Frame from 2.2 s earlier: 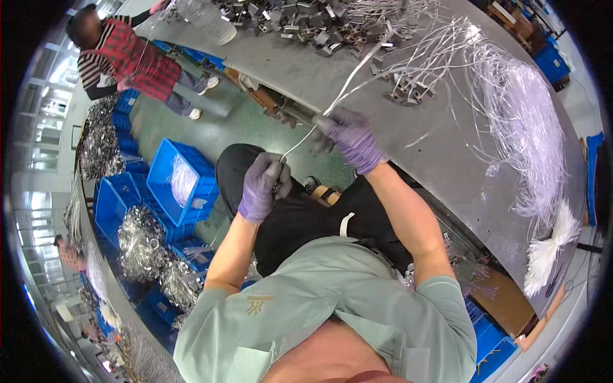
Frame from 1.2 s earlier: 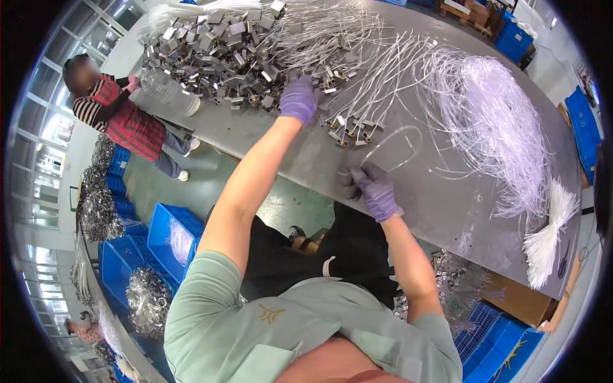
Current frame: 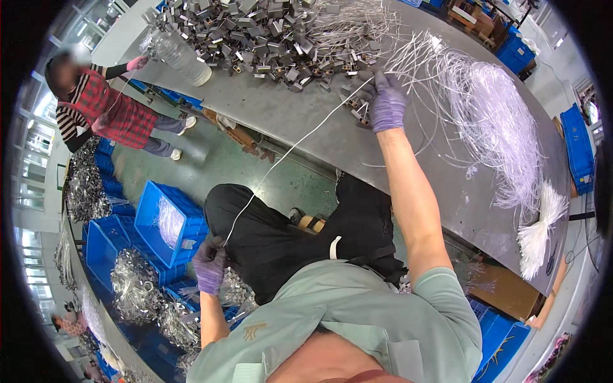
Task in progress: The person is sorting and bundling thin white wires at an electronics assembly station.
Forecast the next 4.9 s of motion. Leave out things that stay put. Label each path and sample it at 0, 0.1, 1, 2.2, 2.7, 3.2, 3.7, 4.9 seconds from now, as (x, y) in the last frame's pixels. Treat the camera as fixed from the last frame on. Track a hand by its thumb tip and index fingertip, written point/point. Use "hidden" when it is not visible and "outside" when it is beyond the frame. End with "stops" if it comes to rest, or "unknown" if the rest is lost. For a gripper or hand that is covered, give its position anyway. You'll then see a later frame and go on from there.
white wire with metal end piece: (292, 147) (292, 149) (331, 92) hidden hidden hidden hidden hidden
white wire with metal end piece: hidden hidden hidden hidden hidden hidden (307, 101) (297, 139)
clear plastic sleeve: hidden hidden hidden (420, 133) (395, 117) (441, 181) (412, 150) (362, 46)
left hand: (222, 250)/(221, 242) (222, 250)/(220, 241) (288, 146)/(291, 133) (350, 168)/(358, 157) (344, 157)/(347, 158) (342, 71)/(334, 51) (295, 142)/(292, 135) (247, 210)/(245, 203)
right hand: (378, 70)/(373, 69) (371, 77)/(367, 76) (298, 142)/(301, 154) (376, 160)/(375, 154) (337, 138)/(336, 141) (364, 153)/(366, 150) (326, 132)/(325, 134) (339, 71)/(336, 74)

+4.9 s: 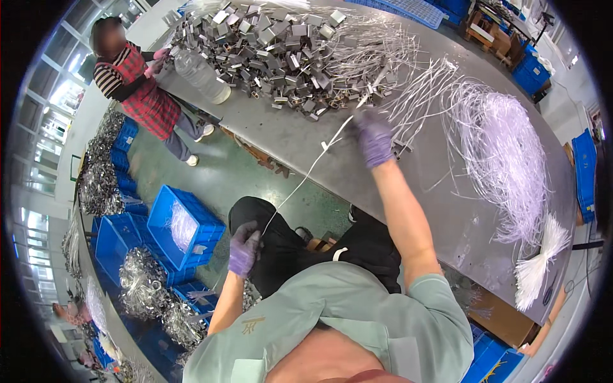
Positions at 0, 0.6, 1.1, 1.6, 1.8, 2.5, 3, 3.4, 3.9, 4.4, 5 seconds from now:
white wire with metal end piece: (308, 173) (325, 145) (334, 140) (356, 125) hidden hidden hidden hidden hidden hidden hidden
white wire with metal end piece: hidden hidden hidden hidden hidden (262, 131) (261, 163) (267, 159) (286, 158) (315, 146) (340, 134)
clear plastic sleeve: (375, 84) (407, 65) (389, 75) hidden hidden hidden hidden hidden hidden hidden hidden
clear plastic sleeve: hidden hidden hidden hidden hidden (389, 162) (369, 107) (383, 103) (390, 77) (375, 81) hidden
left hand: (259, 233)/(258, 226) (280, 187)/(278, 172) (287, 189)/(285, 176) (314, 124)/(300, 103) (303, 88)/(289, 68) (250, 185)/(247, 176) (221, 250)/(226, 255) (222, 245)/(225, 241) (242, 244)/(241, 230) (279, 236)/(281, 220) (287, 199)/(294, 195)
right hand: (351, 110)/(349, 111) (354, 119)/(347, 120) (341, 128)/(340, 132) (362, 123)/(362, 123) (381, 125)/(385, 125) (309, 117)/(300, 115) (322, 96)/(317, 92) (346, 94)/(340, 92) (358, 87)/(348, 89) (340, 107)/(338, 112) (325, 142)/(322, 153)

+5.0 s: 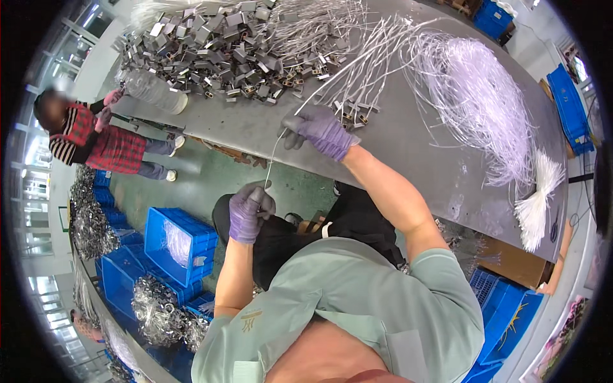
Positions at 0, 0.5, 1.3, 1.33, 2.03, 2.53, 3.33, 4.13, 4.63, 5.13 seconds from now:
white wire with metal end piece: hidden hidden hidden hidden hidden hidden hidden (217, 179) (226, 183) (229, 175)
clear plastic sleeve: hidden hidden hidden hidden (329, 137) (366, 130) (373, 135) (293, 101) (317, 77) (319, 75)
left hand: (260, 189)/(268, 183) (284, 118)/(279, 110) (276, 179)/(276, 175) (277, 179)/(277, 174) (236, 99)/(220, 94) (236, 94)/(227, 96) (246, 98)/(240, 100) (215, 261)/(222, 269) (225, 276)/(225, 269) (221, 273)/(217, 263)
right hand: (284, 123)/(284, 135) (299, 116)/(303, 113) (417, 112)/(419, 111) (415, 115)/(417, 113) (327, 150)/(324, 150) (384, 139)/(387, 130) (385, 166)/(391, 164) (248, 135)/(246, 136) (258, 90)/(258, 87) (273, 80)/(269, 79)

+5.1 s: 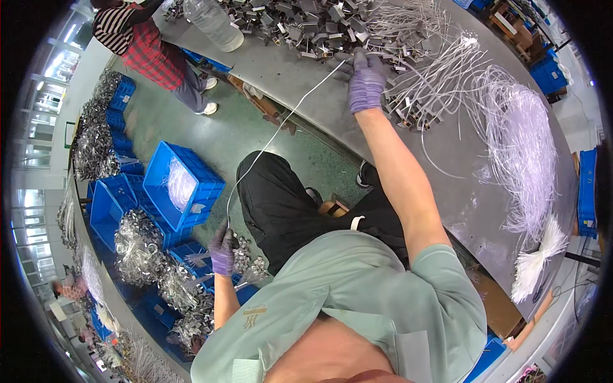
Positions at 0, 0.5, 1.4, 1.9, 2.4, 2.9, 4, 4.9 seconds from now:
white wire with metal end piece: (278, 131) (287, 129) (319, 125) (356, 92) hidden hidden hidden hidden
white wire with metal end piece: hidden hidden hidden hidden hidden hidden (267, 150) (291, 129)
clear plastic sleeve: (407, 66) (398, 52) (352, 69) hidden hidden hidden hidden hidden
left hand: (229, 232)/(227, 220) (239, 228)/(237, 216) (281, 188)/(289, 179) (320, 110)/(326, 106) (308, 92)/(298, 85) (308, 49)/(312, 49) (233, 235)/(234, 244) (243, 216)/(241, 230)
right hand: (359, 51)/(354, 49) (359, 47)/(352, 48) (329, 104)/(321, 111) (346, 96)/(343, 106) (461, 167)/(459, 156) (471, 160)/(470, 161) (305, 77)/(301, 76) (310, 96)/(306, 102)

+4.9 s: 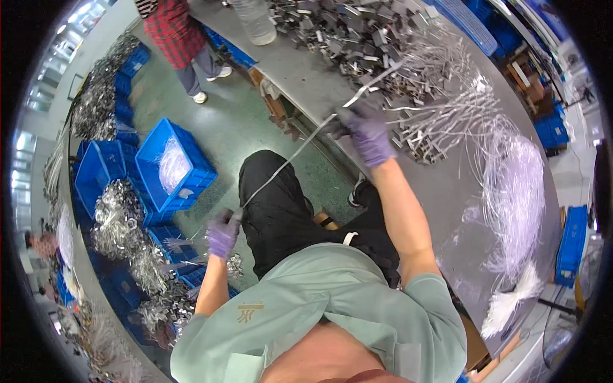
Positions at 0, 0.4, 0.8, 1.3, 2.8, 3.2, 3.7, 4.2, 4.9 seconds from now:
white wire with metal end piece: (311, 137) (346, 129) (406, 136) hidden hidden hidden hidden hidden hidden
white wire with metal end piece: hidden hidden hidden hidden (296, 128) (284, 146) (290, 145) (340, 131) (388, 125)
clear plastic sleeve: (378, 79) (391, 86) hidden hidden hidden hidden hidden hidden hidden
clear plastic sleeve: hidden hidden hidden hidden (376, 92) (401, 82) (410, 82) (423, 80) hidden
left hand: (241, 210)/(235, 225) (280, 189)/(268, 201) (316, 145)/(317, 151) (312, 159)/(314, 151) (245, 203)/(247, 210) (216, 229)/(214, 238) (219, 221)/(217, 231) (253, 198)/(252, 210) (320, 150)/(327, 155)
right hand: (341, 110)/(334, 115) (331, 138)/(331, 140) (327, 156)/(329, 161) (458, 156)/(462, 156) (329, 95)/(326, 93) (366, 80)/(362, 75) (373, 83)/(366, 81) (382, 100)/(377, 102) (359, 138)/(357, 141)

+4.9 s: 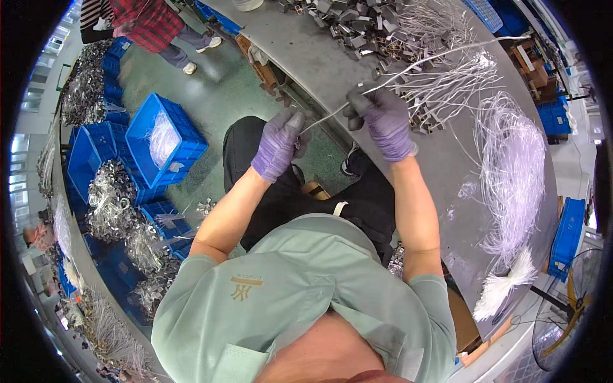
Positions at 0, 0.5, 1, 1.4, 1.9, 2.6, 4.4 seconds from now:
white wire with metal end piece: (378, 86) (434, 80) hidden hidden hidden hidden hidden
bundle of sleeved white wires with metal ends: (445, 86) (445, 86) (448, 88) (407, 101) (395, 107) (406, 84) (486, 82)
left hand: (302, 114)/(311, 120) (381, 80)/(375, 81) (414, 97)/(403, 74) (396, 113)/(371, 107) (377, 114)/(375, 107) (358, 98)/(355, 93) (528, 70)/(542, 57)
right hand: (345, 99)/(343, 104) (427, 102)/(430, 100) (424, 108)/(436, 112) (378, 129)/(385, 128) (356, 133)/(355, 130) (405, 137)/(401, 130) (530, 40)/(539, 28)

